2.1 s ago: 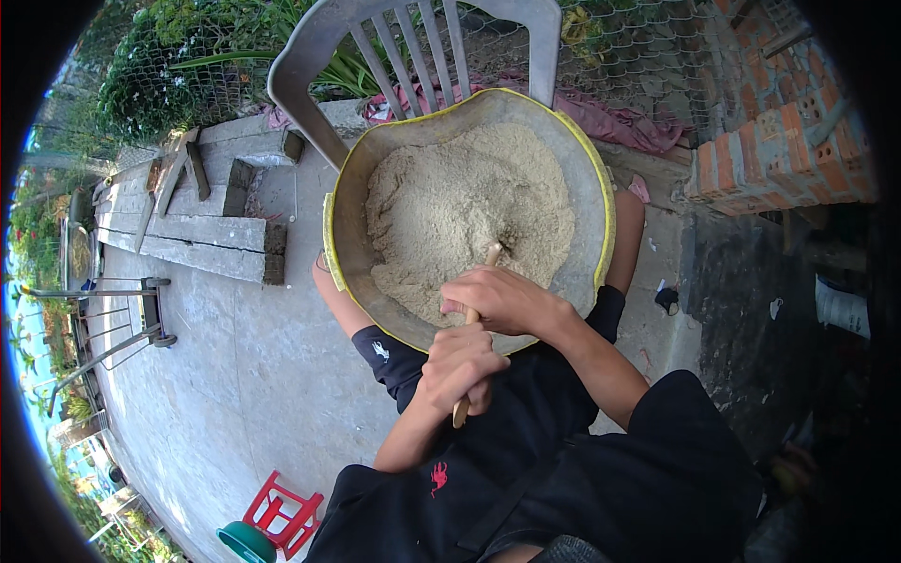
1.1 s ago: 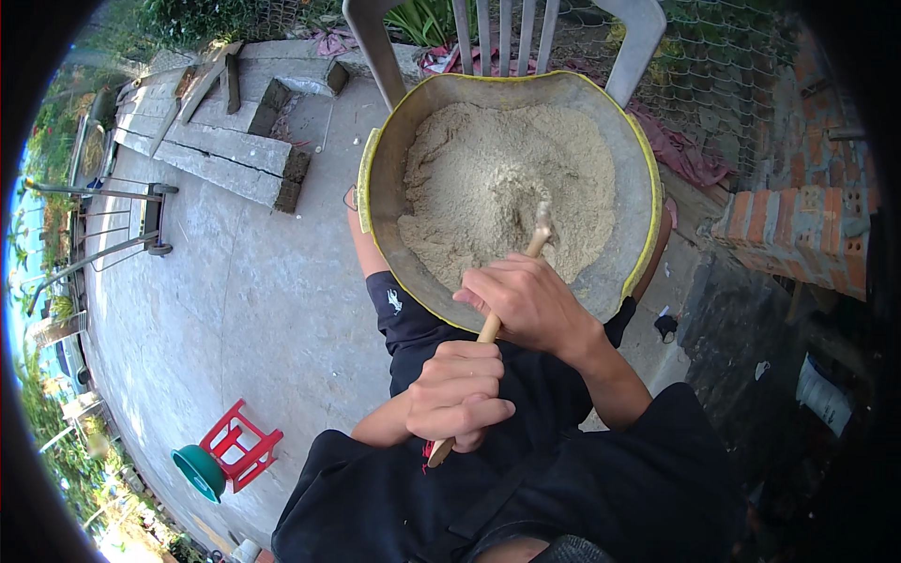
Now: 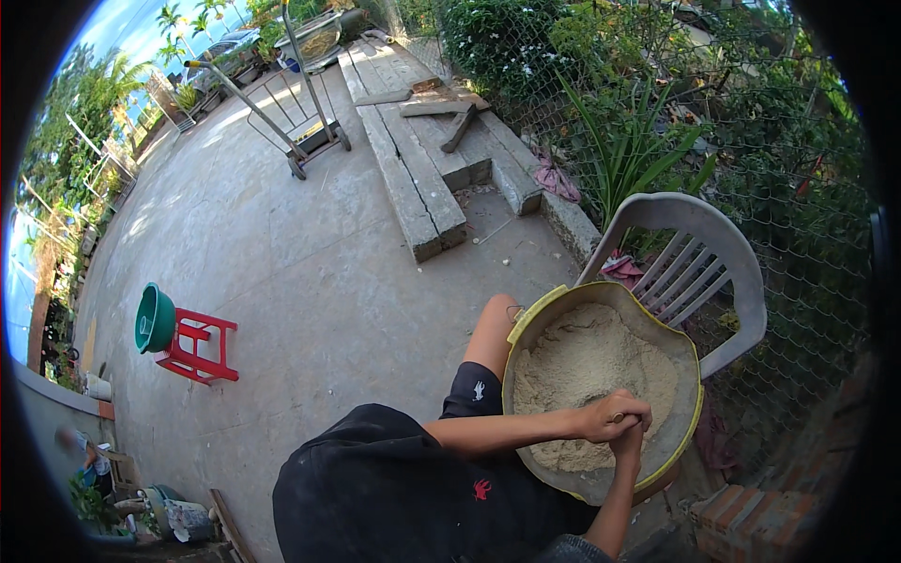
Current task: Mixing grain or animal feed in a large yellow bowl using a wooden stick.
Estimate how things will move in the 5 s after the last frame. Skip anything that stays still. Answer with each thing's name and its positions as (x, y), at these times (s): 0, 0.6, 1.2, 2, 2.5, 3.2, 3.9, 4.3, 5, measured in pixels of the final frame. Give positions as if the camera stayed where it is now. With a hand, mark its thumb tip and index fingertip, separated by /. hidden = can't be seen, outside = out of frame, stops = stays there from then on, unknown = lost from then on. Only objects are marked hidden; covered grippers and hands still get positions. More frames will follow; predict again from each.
wooden stirring stick: (626, 417) (577, 358) (576, 378) (567, 399) (569, 362) (551, 383) (561, 363) (539, 389) (595, 424)
left hand: (635, 419)/(639, 423) (583, 351)/(592, 355) (568, 386)/(577, 393) (565, 389)/(573, 400) (567, 375)/(574, 382) (567, 393)/(573, 400) (562, 372)/(568, 381) (548, 367)/(557, 379) (593, 412)/(597, 425)
right hand: (604, 411)/(611, 410) (561, 336)/(566, 344) (565, 359)/(570, 372) (558, 383)/(561, 396) (553, 349)/(560, 354) (529, 367)/(533, 367) (548, 348)/(554, 350) (528, 393)/(525, 387) (590, 408)/(592, 414)

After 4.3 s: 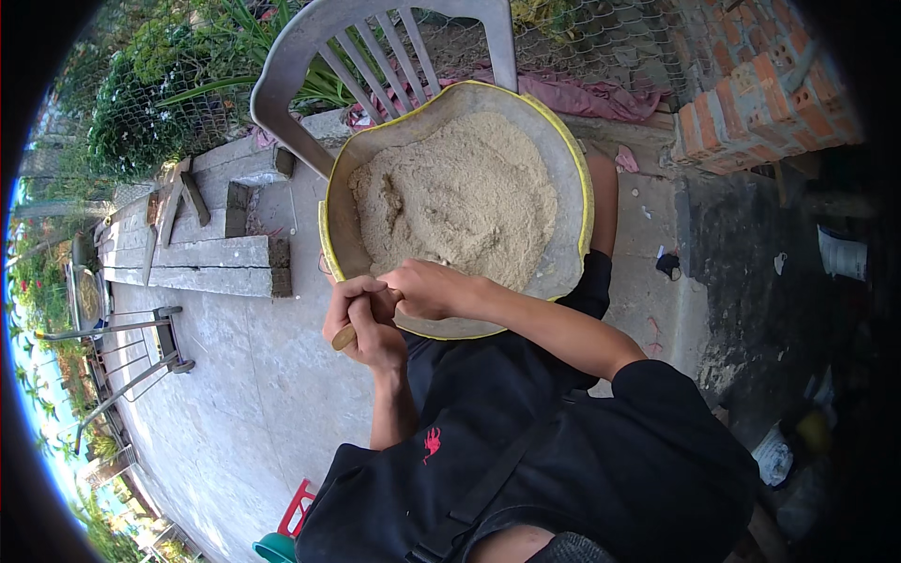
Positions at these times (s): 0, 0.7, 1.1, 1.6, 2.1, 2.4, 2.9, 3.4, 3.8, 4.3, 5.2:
wooden stirring stick: (393, 296) (475, 245) (407, 239) (443, 271) (452, 267) (437, 285) (422, 281) (397, 281) (362, 297) (393, 319) (431, 291)
left hand: (356, 291)/(375, 287) (447, 252)/(466, 253) (407, 262)/(422, 253) (422, 272)/(444, 269) (451, 285)/(468, 286) (435, 312)/(447, 307) (420, 300)/(438, 299) (371, 296)/(388, 292) (345, 314)/(361, 304) (360, 318)/(377, 313) (395, 290)/(412, 292)
right hand: (403, 298)/(396, 297) (461, 236)/(471, 235) (399, 231)/(403, 228) (447, 264)/(451, 261) (439, 268)/(449, 261) (427, 290)/(432, 280) (408, 275)/(417, 269) (388, 273)/(402, 270) (361, 291)/(363, 288) (391, 309)/(395, 306) (439, 287)/(438, 280)

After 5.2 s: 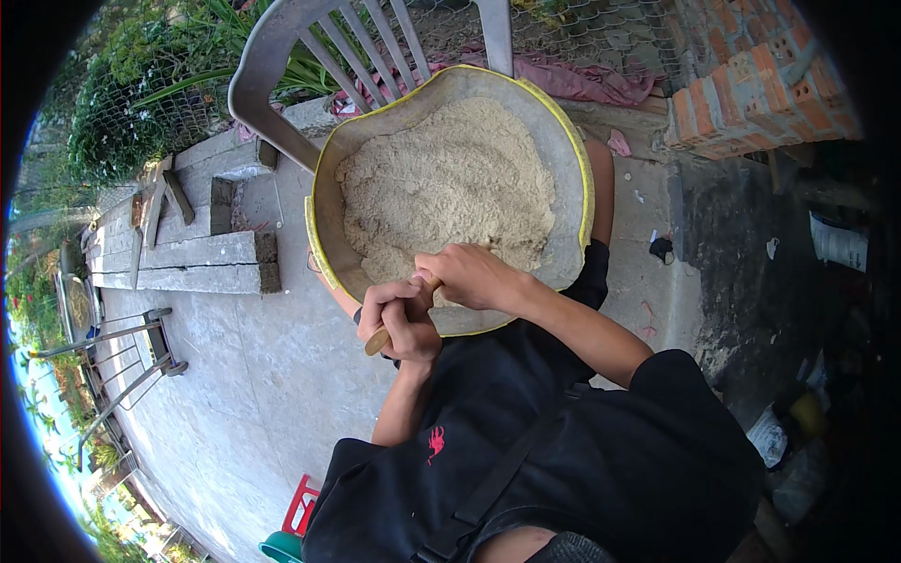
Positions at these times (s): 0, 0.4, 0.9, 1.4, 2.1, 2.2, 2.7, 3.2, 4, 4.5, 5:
wooden stirring stick: (429, 287) (373, 256) (429, 206) (396, 282) (386, 230) (401, 210) (454, 230) (457, 235) (478, 305) (461, 308) (462, 309)
left hand: (393, 289)/(411, 291) (359, 286)/(365, 268) (412, 231)/(419, 213) (340, 273)/(357, 259) (396, 240)/(407, 224) (416, 232)/(428, 214) (418, 229)/(434, 215) (414, 241)/(434, 240) (459, 329)/(475, 333) (453, 321)/(469, 328) (460, 326)/(478, 332)
right hand: (436, 281)/(436, 274) (359, 256)/(362, 248) (426, 200)/(427, 195) (401, 286)/(398, 280) (367, 240)/(365, 236) (379, 220)/(378, 215) (454, 229)/(457, 224) (456, 242)/(450, 238) (464, 294)/(464, 285) (457, 300)/(452, 290) (440, 301)/(445, 292)

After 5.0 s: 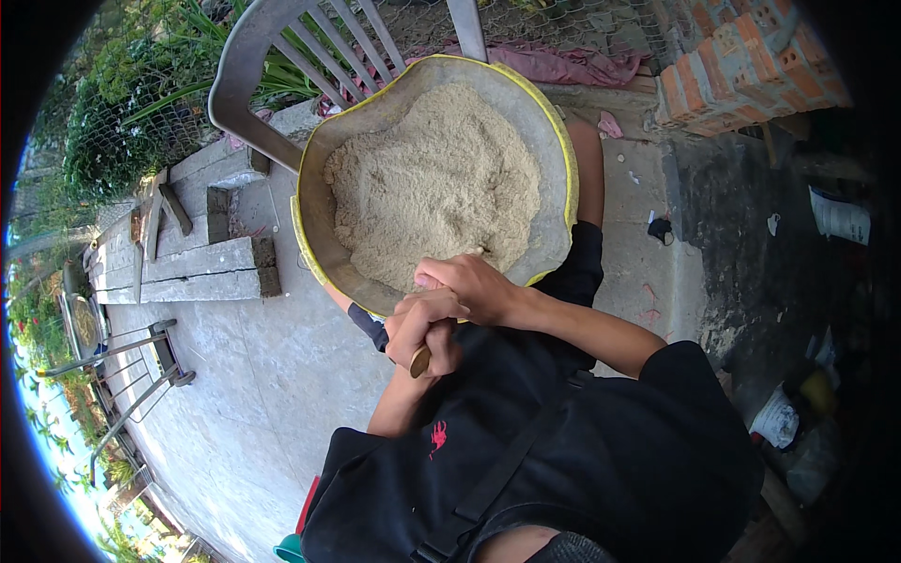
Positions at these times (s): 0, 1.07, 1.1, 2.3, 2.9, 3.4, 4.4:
wooden stirring stick: (445, 297) (425, 297) (423, 304) (456, 292) (433, 316) (411, 313) (376, 318)
left hand: (438, 312)/(458, 318) (419, 337)/(438, 337) (409, 331)/(428, 331) (461, 306)/(480, 307) (470, 353)/(490, 343) (419, 345)/(438, 334) (361, 355)/(383, 346)
right hand: (426, 291)/(430, 281) (404, 287)/(403, 274) (409, 293)/(407, 280) (446, 287)/(445, 276) (408, 312)/(403, 301) (399, 306)/(394, 291) (370, 313)/(360, 307)

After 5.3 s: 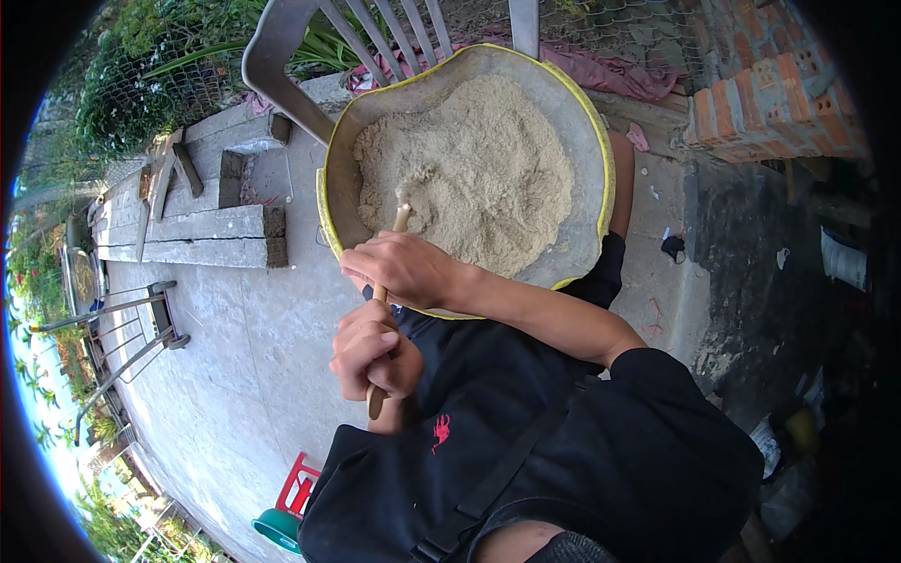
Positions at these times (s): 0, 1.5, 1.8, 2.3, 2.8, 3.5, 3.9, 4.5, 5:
wooden stirring stick: (380, 293) (412, 217) (418, 219) (413, 225) (398, 208) (410, 202) (411, 246) (428, 264) (467, 228)
left hand: (366, 335)/(376, 329) (381, 232)/(397, 217) (376, 226)/(398, 214) (377, 234)/(398, 224) (364, 205)/(377, 194) (406, 205)/(428, 190) (363, 228)/(383, 224) (383, 260)/(407, 254) (464, 234)/(487, 231)
right hand: (360, 278)/(363, 264) (408, 210)/(402, 204) (428, 216)/(420, 213) (415, 217)/(411, 218) (390, 202)/(389, 198) (379, 207)/(390, 200) (419, 250)/(416, 245) (432, 251)/(426, 246) (448, 210)/(455, 203)

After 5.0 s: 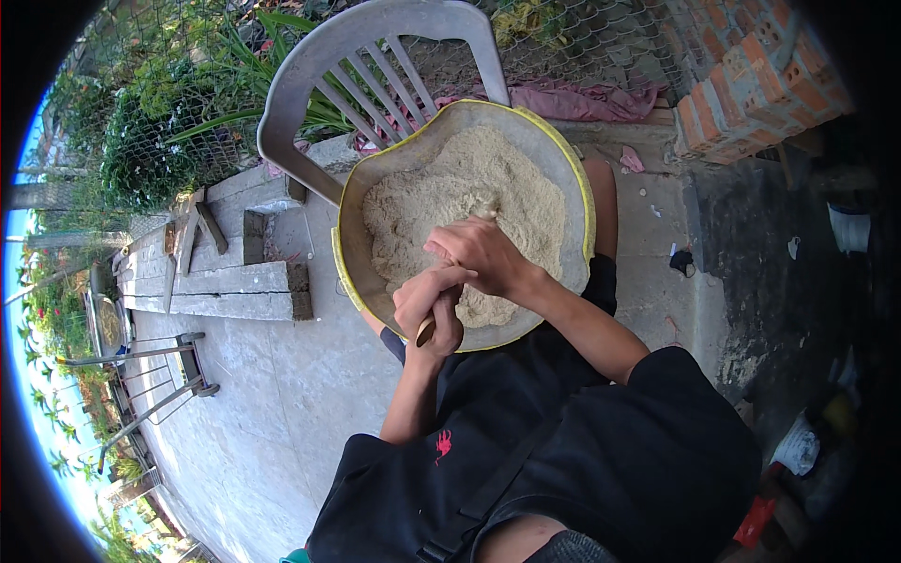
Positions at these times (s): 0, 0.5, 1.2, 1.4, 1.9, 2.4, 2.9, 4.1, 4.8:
wooden stirring stick: (453, 269) (412, 279) (404, 227) (412, 255) (393, 248) (398, 287) (391, 290) (454, 301) (490, 320)
left hand: (446, 274)/(466, 270) (384, 282)/(403, 267) (383, 240)/(372, 226) (377, 248)/(385, 232) (381, 245)/(384, 233) (356, 276)/(364, 260) (335, 279)/(346, 265) (447, 292)/(461, 284) (504, 329)/(527, 310)
right hand: (438, 256)/(445, 249) (406, 269)/(403, 260) (383, 227)/(395, 224) (411, 252)/(419, 253) (380, 256)/(383, 253) (403, 289)/(394, 289) (404, 294)/(399, 291) (446, 298)/(449, 293) (458, 302)/(475, 297)

